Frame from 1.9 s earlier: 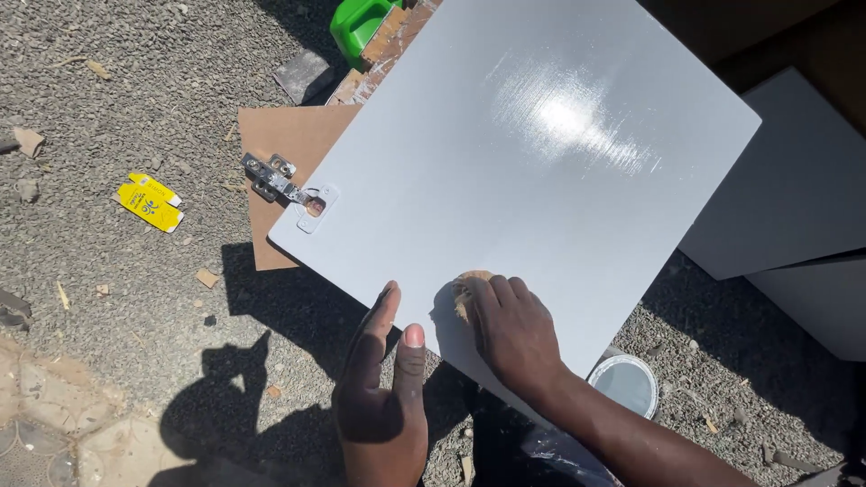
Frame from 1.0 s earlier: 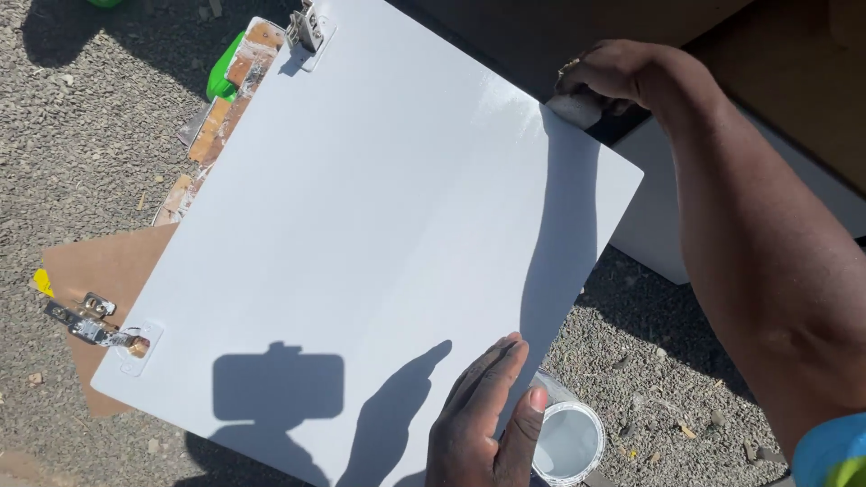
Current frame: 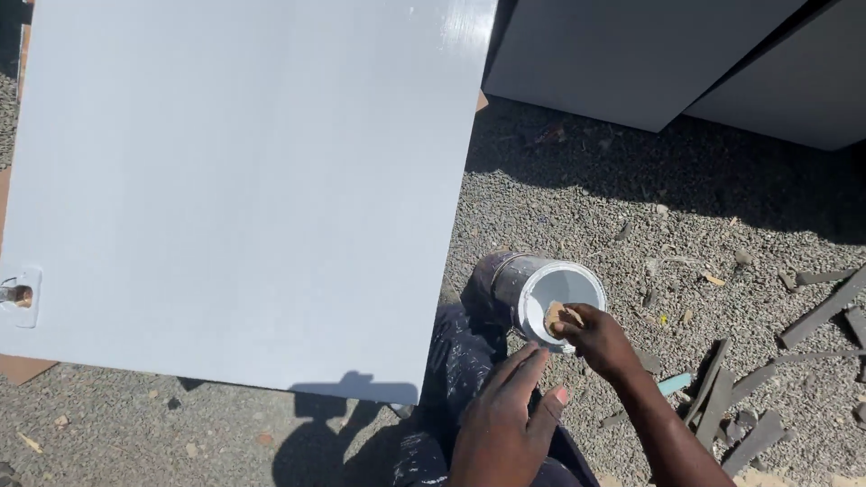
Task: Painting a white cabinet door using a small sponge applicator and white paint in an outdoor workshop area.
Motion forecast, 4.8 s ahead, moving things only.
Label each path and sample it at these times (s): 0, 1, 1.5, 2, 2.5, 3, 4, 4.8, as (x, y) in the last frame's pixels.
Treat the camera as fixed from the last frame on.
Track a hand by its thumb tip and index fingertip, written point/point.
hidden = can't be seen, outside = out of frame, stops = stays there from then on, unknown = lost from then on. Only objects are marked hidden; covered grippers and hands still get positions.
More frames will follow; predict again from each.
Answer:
small round sponge applicator: (559, 319) (550, 289) (546, 304) (548, 318) (584, 286) (397, 164) (240, 267) (257, 106)
left hand: (562, 391)/(545, 349) (554, 381)/(537, 339) (549, 376)/(529, 338) (547, 364)/(528, 331) (557, 348)/(560, 322) (131, 337)/(143, 292) outside/(35, 324) outside
right hand: (556, 323)/(558, 316) (546, 290)/(547, 286) (564, 299)/(565, 308) (550, 299)/(552, 314) (584, 266)/(570, 288) (408, 141)/(390, 152) (243, 261)/(239, 241) (240, 93)/(271, 92)

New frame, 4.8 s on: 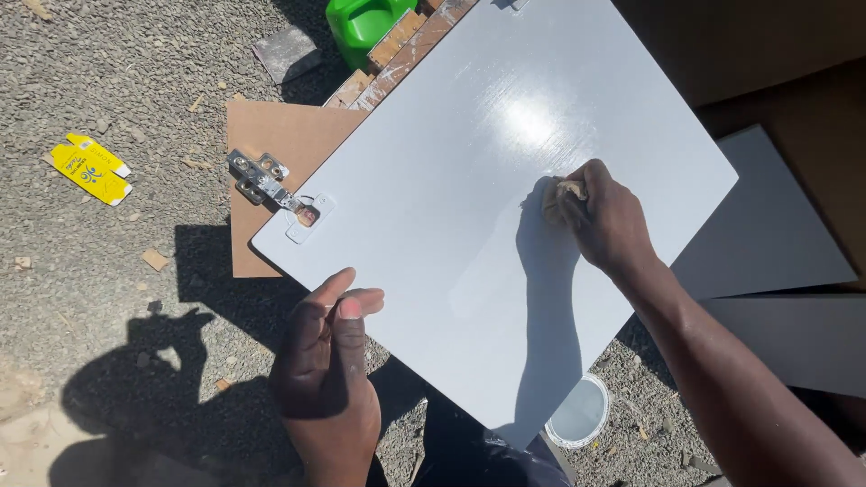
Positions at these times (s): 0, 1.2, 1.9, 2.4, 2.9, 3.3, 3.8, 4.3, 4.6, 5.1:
small round sponge applicator: (562, 202) (497, 257) (669, 25) (371, 373) (590, 89) (767, 65) (592, 436) (575, 423) (563, 399) (554, 390)
left hand: (347, 307)/(350, 281) (316, 323)/(318, 295) (387, 313)/(378, 288) (322, 353)/(321, 321) (444, 324)/(443, 301) (575, 321)/(562, 298) (664, 477)/(646, 440) outside/(589, 446) outside/(583, 445) (596, 473)/(586, 425)
right hand: (568, 194)/(571, 196) (496, 260)/(510, 257) (684, 30)/(682, 27) (382, 366)/(387, 349) (595, 89)/(596, 85) (787, 74)/(768, 78) (608, 433)/(597, 426) (579, 426)/(580, 417) (559, 398)/(564, 394) (555, 393)/(550, 391)

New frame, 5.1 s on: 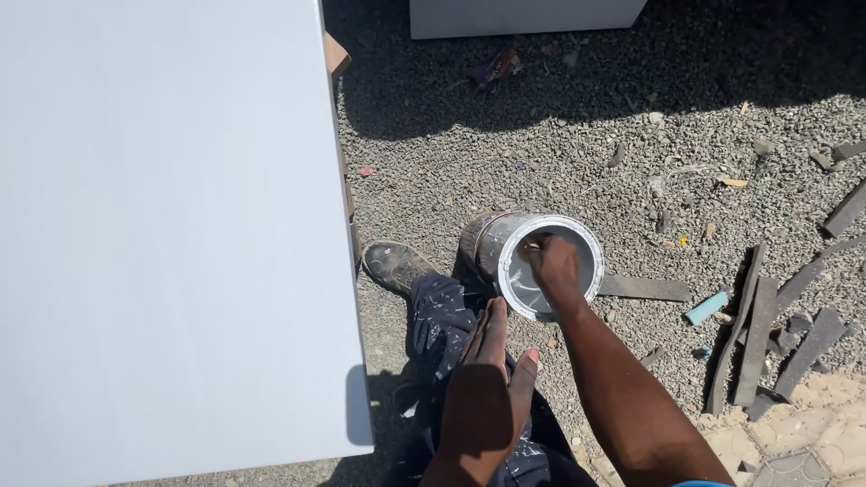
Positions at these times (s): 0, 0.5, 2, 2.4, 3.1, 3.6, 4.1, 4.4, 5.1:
small round sponge applicator: (530, 248) (527, 278) outside outside outside outside (5, 252) (40, 411) (19, 449)
left hand: (533, 355)/(496, 301) (527, 343)/(490, 296) outside outside outside outside outside outside outside
right hand: (531, 250)/(530, 250) (547, 273)/(542, 274) outside outside outside outside (5, 262)/(1, 232) (62, 429)/(24, 410) (42, 442)/outside

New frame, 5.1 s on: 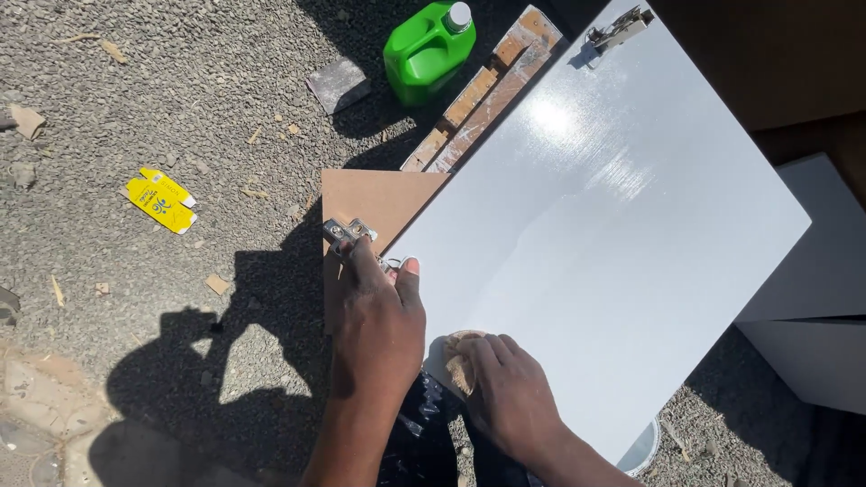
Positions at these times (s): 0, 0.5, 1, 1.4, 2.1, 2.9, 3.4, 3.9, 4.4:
small round sponge applicator: (463, 357) (709, 61) (407, 385) (660, 73) (355, 429) (665, 486) (613, 417) (608, 421) (602, 437)
left hand: (410, 266)/(362, 235) (415, 261)/(374, 235) (425, 241)/(349, 227) (430, 237)/(355, 230) (328, 268)/(354, 263) outside outside/(644, 484) outside/(622, 479) outside
right hand: (481, 366)/(471, 338) (718, 64)/(724, 60) (428, 392)/(411, 366) (673, 81)/(670, 75) (368, 439)/(367, 411) outside/(666, 475) (610, 417)/(610, 410) (620, 421)/(609, 421) (609, 424)/(614, 436)

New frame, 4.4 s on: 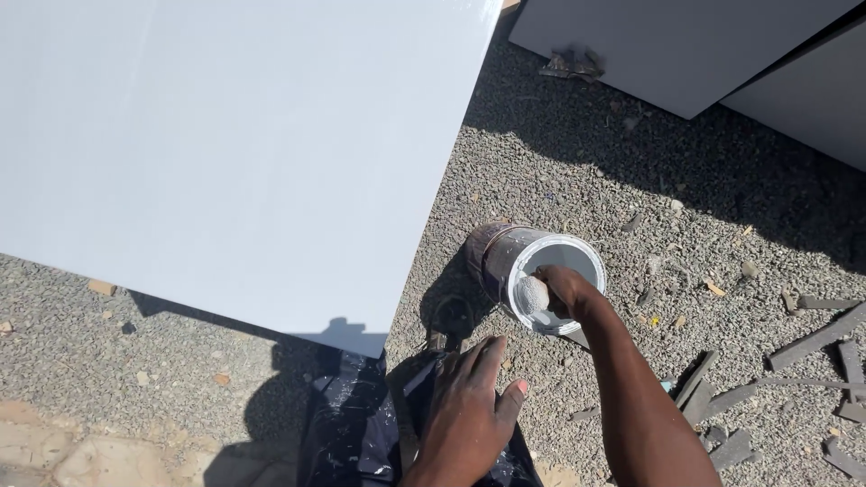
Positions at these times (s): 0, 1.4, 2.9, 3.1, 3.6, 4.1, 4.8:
small round sponge applicator: (533, 294) outside outside outside outside outside outside
left hand: (522, 385)/(501, 335) outside outside outside outside outside outside
right hand: (540, 275)/(545, 287) outside/(20, 53) outside outside outside outside outside

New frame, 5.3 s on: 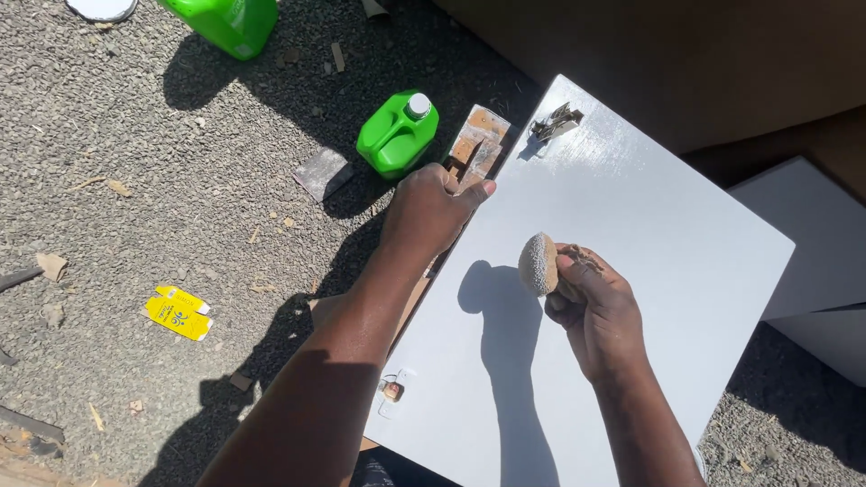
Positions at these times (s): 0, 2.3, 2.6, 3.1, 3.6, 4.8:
small round sponge applicator: (540, 265) hidden outside outside outside outside
left hand: (492, 187)/(454, 193) outside outside unknown

